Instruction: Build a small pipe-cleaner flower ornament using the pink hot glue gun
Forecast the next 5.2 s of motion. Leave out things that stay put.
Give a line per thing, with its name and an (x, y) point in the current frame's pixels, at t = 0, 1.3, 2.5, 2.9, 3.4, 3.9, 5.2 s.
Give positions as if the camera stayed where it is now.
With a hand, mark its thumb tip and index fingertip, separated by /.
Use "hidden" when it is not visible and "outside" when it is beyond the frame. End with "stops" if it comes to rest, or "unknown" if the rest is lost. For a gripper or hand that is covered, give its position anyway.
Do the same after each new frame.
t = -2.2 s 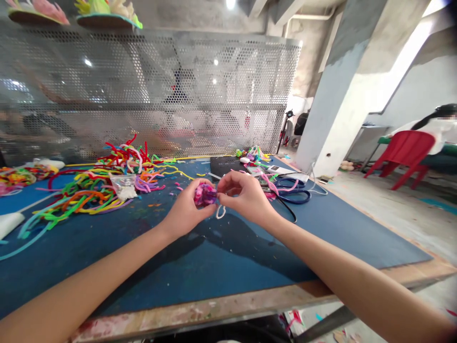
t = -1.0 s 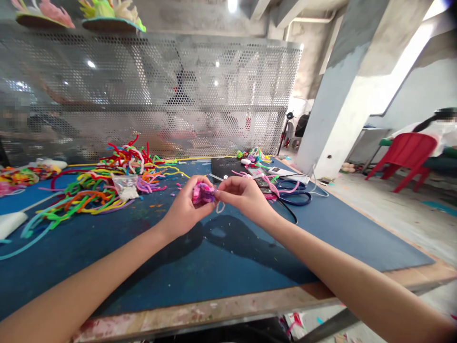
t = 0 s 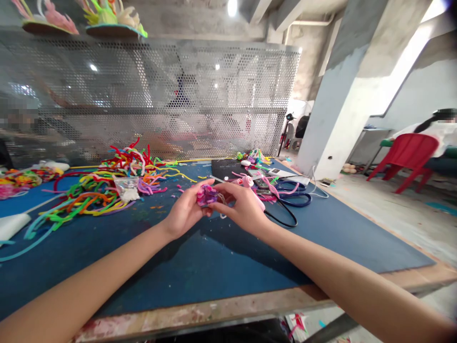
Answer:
pink and purple pipe-cleaner flower with pearl loop: (207, 196) (206, 211) (193, 215) stops
blue-handled scissors: (288, 193) (288, 193) hidden (316, 189) (349, 116) (270, 222) (240, 219)
left hand: (202, 182)/(215, 181) (210, 192)/(207, 196) (204, 205)/(202, 211) (209, 209)/(208, 212) (206, 203)/(206, 206) (200, 198)/(201, 190) (195, 195)/(198, 189)
right hand: (209, 205)/(210, 192) (210, 221)/(215, 208) unknown

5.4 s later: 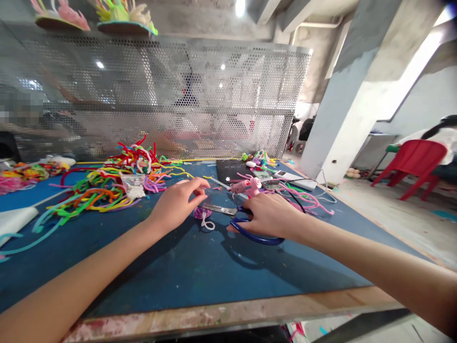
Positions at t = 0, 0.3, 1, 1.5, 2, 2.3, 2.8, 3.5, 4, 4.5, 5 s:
pink and purple pipe-cleaner flower with pearl loop: (203, 213) (203, 213) (203, 213) (211, 213) (216, 192) (211, 180) (217, 186) (218, 186) (217, 188) (218, 191) (213, 190)
blue-handled scissors: (241, 218) (235, 214) (283, 250) stops
left hand: (205, 195)/(208, 190) (203, 192)/(205, 187) (200, 209)/(202, 208) (210, 214)/(212, 209) (211, 196)/(216, 182) (206, 187)/(204, 174) (214, 189)/(216, 182) (216, 191)/(217, 182) (217, 193)/(218, 186) (218, 196)/(217, 183) (216, 202)/(205, 180)
right hand: (227, 224)/(251, 218) (222, 218)/(247, 214) (241, 215)/(251, 210) (216, 211)/(212, 210) (223, 190)/(223, 183) (224, 202)/(221, 192) (225, 199)/(221, 195) (226, 200)/(222, 197) (225, 199)/(222, 200) (218, 213)/(223, 184) (227, 185)/(231, 196)

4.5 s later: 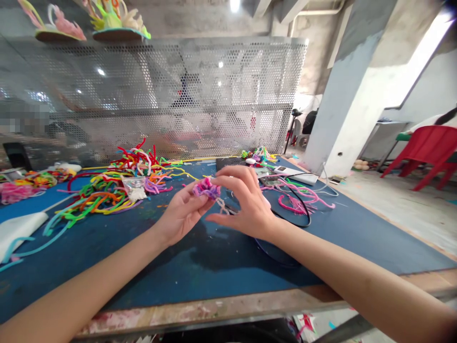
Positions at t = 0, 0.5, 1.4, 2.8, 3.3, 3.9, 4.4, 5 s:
pink and purple pipe-cleaner flower with pearl loop: (207, 190) (203, 189) (206, 214) stops
left hand: (209, 195)/(209, 182) (208, 200)/(198, 179) (201, 222)/(205, 207) (178, 197)/(184, 197) (178, 187)/(179, 183) (166, 179)/(167, 178) (210, 169)/(208, 167) (210, 158)/(210, 160)
right hand: (209, 211)/(211, 183) (217, 184)/(223, 194) (230, 174)/(234, 200) unknown

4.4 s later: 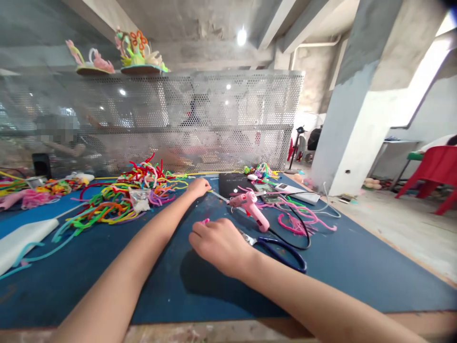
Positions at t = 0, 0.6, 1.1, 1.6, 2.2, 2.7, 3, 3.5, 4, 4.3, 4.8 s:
pink and purple pipe-cleaner flower with pearl loop: (206, 222) (206, 222) (206, 222) (206, 222) (203, 232) (214, 225) (215, 225) (204, 232) stops
left hand: (212, 184)/(211, 182) (212, 174)/(213, 176) (194, 190)/(196, 193) (195, 187)/(201, 196) (199, 208)/(205, 208) (199, 237)/(215, 229) (204, 236)/(210, 238) (205, 218)/(210, 217) (207, 230)/(214, 225) (203, 232)/(210, 229) (204, 229)/(206, 229)
right hand: (203, 240)/(199, 245) (206, 243)/(205, 245) (213, 228)/(210, 231) (217, 223)/(215, 225) (205, 228)/(215, 223) (226, 228)/(224, 227) (227, 230)/(225, 228) (219, 237)/(215, 237) (220, 237)/(215, 237) (216, 236)/(214, 236) (208, 234)/(210, 232)

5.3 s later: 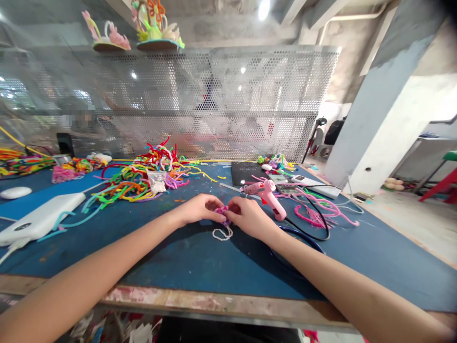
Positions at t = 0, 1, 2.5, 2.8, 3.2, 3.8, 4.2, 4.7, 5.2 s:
pink hot glue gun: (266, 193) (266, 193) (266, 193) (266, 193) (266, 193) (266, 193) (270, 187) (275, 178) (304, 166)
left hand: (226, 222)/(225, 211) (221, 190)/(224, 196) (218, 189)/(220, 191) (217, 192)/(218, 195) (217, 196)/(217, 197) (217, 194)/(214, 198) (206, 180)/(202, 198) (230, 176)/(232, 178) (250, 185)/(250, 186)
right hand: (225, 212)/(227, 214) (240, 178)/(219, 190) (229, 188)/(213, 190) (228, 189)/(212, 192) (215, 210)/(211, 197) (213, 227)/(206, 219) (247, 180)/(254, 188) (273, 184)/(279, 196) (299, 168)/(305, 181)

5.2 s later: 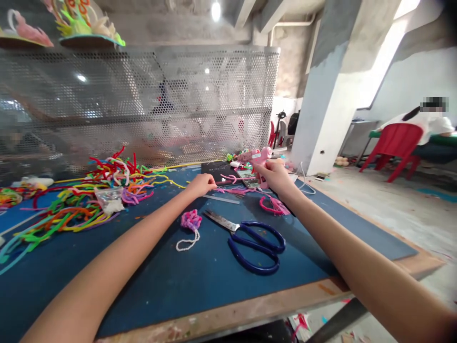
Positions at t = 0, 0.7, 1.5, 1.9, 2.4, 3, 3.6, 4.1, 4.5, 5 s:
pink hot glue gun: (258, 161) (255, 161) (249, 164) (252, 164) (247, 166) (228, 182) stops
left hand: (215, 187)/(215, 189) (220, 185)/(219, 188) (217, 181)/(214, 186) (230, 199)/(227, 197) (202, 189)/(202, 188) (170, 194)/(172, 199) (191, 198)/(192, 200) (193, 222)/(197, 218) (190, 221)/(195, 218) (194, 224)/(197, 222)
right hand: (253, 164)/(260, 176) (249, 166)/(259, 178) (247, 172)/(256, 182) (250, 172)/(258, 182) (243, 174)/(252, 186) (221, 191)/(230, 200) stops

